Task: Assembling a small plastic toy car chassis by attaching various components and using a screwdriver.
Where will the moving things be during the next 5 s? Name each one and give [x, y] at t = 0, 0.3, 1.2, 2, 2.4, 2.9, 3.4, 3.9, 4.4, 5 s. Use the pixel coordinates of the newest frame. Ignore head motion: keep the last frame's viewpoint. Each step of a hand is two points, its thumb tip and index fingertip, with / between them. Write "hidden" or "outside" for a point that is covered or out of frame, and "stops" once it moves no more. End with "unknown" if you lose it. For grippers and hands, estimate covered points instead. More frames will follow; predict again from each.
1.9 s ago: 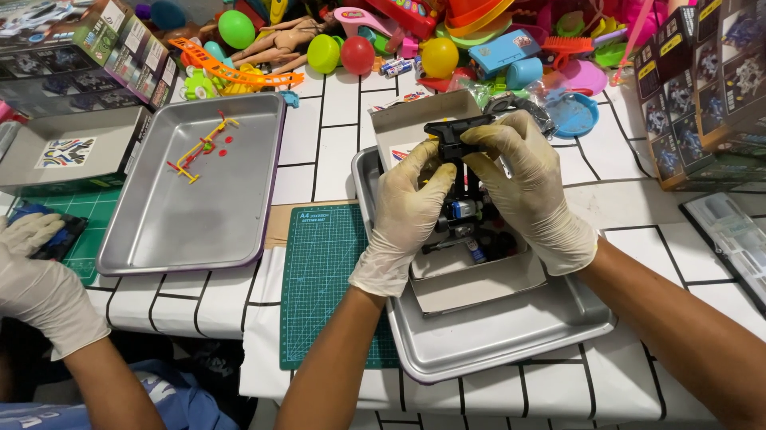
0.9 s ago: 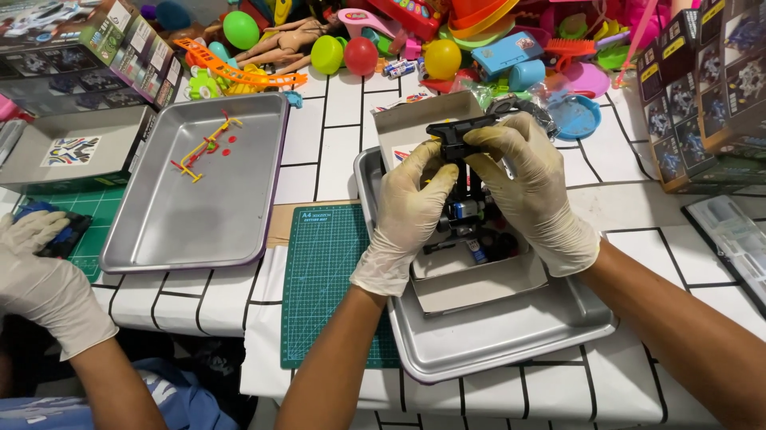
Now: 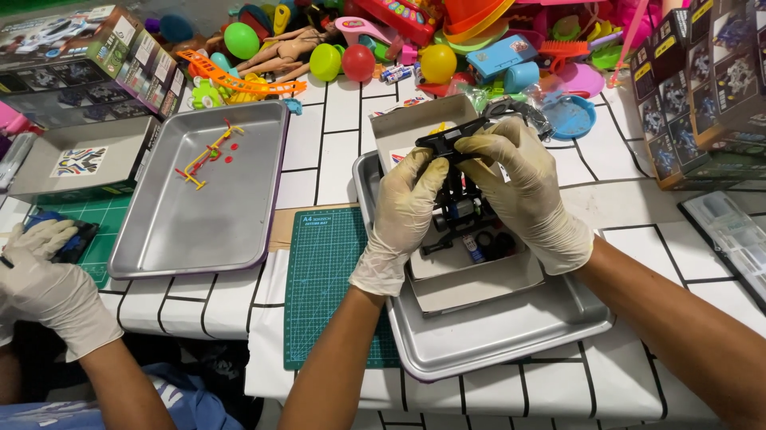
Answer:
left hand: [445, 160]/[446, 153] [438, 164]/[446, 155] [443, 161]/[444, 147] [441, 155]/[440, 141] stops

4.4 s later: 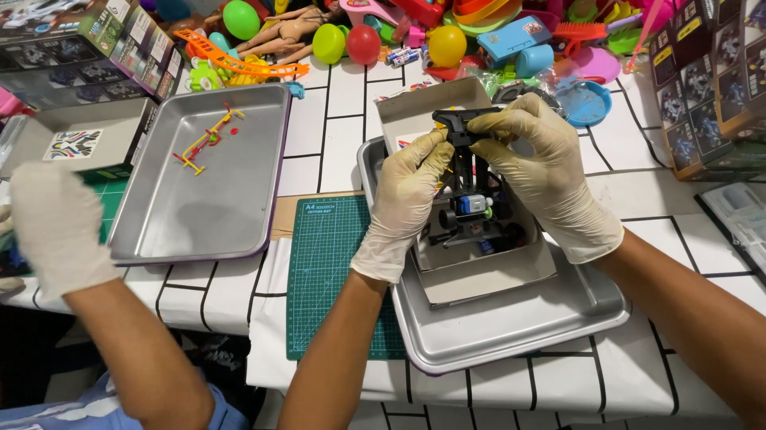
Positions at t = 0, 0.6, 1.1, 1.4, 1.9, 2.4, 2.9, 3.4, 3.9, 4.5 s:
left hand: [449, 145]/[448, 130] [451, 142]/[446, 131] [440, 136]/[440, 128] [442, 141]/[438, 131] [442, 138]/[439, 127] [452, 136]/[450, 138] [450, 135]/[450, 144] [442, 136]/[442, 143] [456, 139]/[454, 141] [454, 147]/[455, 148]
right hand: [471, 141]/[475, 122] [468, 143]/[477, 123] [479, 129]/[479, 124] [479, 133]/[479, 134] [476, 133]/[472, 136] [483, 134]/[479, 148] [478, 134]/[476, 143] [457, 155]/[475, 127] [475, 149]/[482, 130] [463, 137]/[468, 141]

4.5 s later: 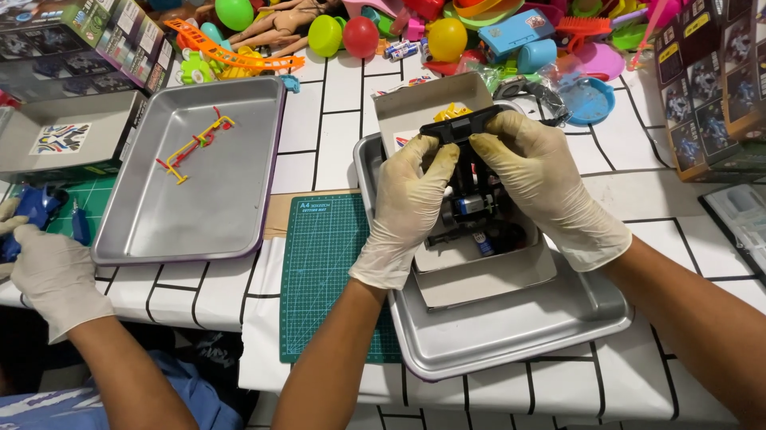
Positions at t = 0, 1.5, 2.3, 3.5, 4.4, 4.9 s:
left hand: [453, 146]/[453, 146] [452, 148]/[448, 133] [454, 156]/[449, 127] [440, 149]/[441, 117] [444, 151]/[437, 120] [448, 152]/[441, 124]
right hand: [462, 135]/[467, 140] [485, 122]/[495, 118] [484, 127]/[491, 110] [477, 133]/[484, 126] [473, 135]/[482, 118] [479, 140]/[485, 124]

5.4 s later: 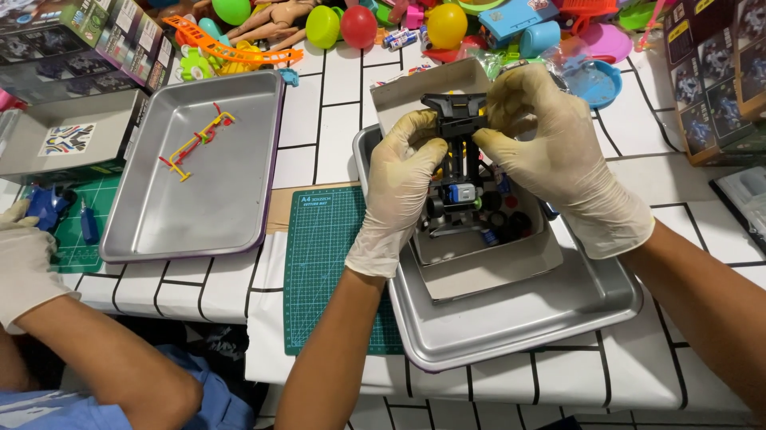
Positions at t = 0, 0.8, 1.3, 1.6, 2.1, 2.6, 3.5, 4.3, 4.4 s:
small black plastic gear cover: [460, 127] [459, 125] [457, 126] [457, 125] [458, 126] [457, 124] [499, 116] [493, 98] [491, 109]
left hand: [443, 142]/[443, 116] [443, 142]/[442, 116] [442, 140]/[443, 113] [442, 139]/[441, 113] [442, 141]/[440, 114] [436, 136]/[432, 110] stops
right hand: [481, 136]/[495, 104] [472, 126]/[473, 105] [469, 129]/[474, 114] [473, 122]/[475, 109] [476, 125]/[476, 111] [474, 121]/[479, 105] [527, 135]/[499, 98] [490, 130]/[495, 66] [477, 131]/[497, 88]

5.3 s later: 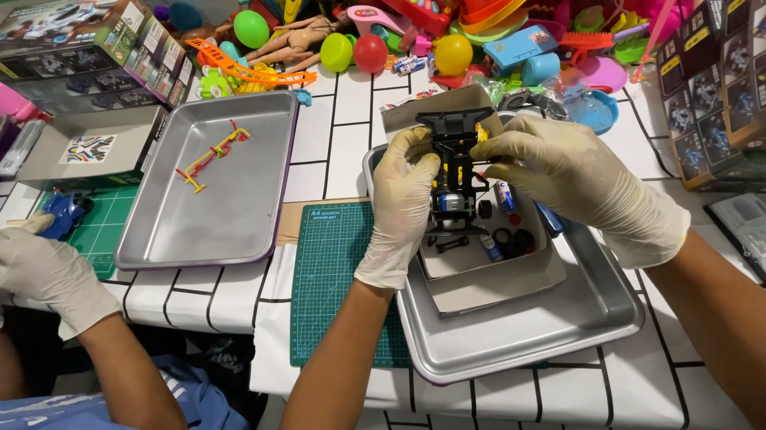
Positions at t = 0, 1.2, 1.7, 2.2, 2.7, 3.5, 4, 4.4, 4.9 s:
black toy car chassis: [454, 174] [462, 183] [461, 184] [462, 187] [461, 184] [467, 191] stops
left hand: [435, 156]/[431, 130] [447, 159]/[447, 134] [447, 159]/[448, 134] [452, 152]/[449, 142] [445, 154]/[438, 142] [459, 158]/[456, 149] [454, 151]/[451, 147] [462, 151]/[458, 152] [455, 154]/[453, 159]
right hand: [482, 174]/[478, 150] [476, 147]/[478, 129] [473, 145]/[475, 132] [473, 151]/[474, 138] [486, 143]/[519, 130] [473, 160]/[483, 165] [480, 147]/[480, 161] [480, 155]/[485, 165] [478, 152]/[480, 154]

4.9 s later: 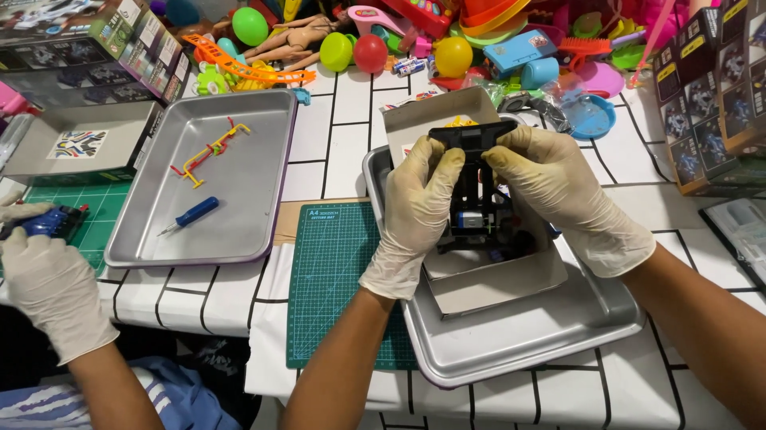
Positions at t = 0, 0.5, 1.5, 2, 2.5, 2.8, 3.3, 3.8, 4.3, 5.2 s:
black toy car chassis: [472, 189] [467, 185] [455, 181] [434, 167] [435, 169] [434, 167] [444, 171] [455, 181] stops
small black plastic gear cover: [473, 155] [473, 152] [448, 142] [420, 130] [423, 132] [421, 132] [434, 132] [452, 142] stops
small wheel with metal axle: hidden hidden hidden hidden hidden [509, 190] [514, 160] [487, 165] [485, 168] [488, 144]
left hand: [457, 155]/[455, 160] [454, 150]/[451, 154] [440, 153]/[439, 144] [417, 141]/[416, 134] [418, 146]/[414, 136] [427, 141]/[418, 126] [422, 139]/[408, 163] [441, 148]/[445, 138] [441, 149]/[435, 130] [435, 148]/[428, 121]
right hand: [480, 154]/[482, 156] [475, 170]/[490, 141] [497, 157]/[489, 148] [500, 185]/[499, 172] [518, 209]/[511, 180] [513, 208]/[500, 181] [499, 165]/[476, 155] [495, 176]/[459, 145] [495, 185]/[465, 152] [492, 154]/[484, 131]

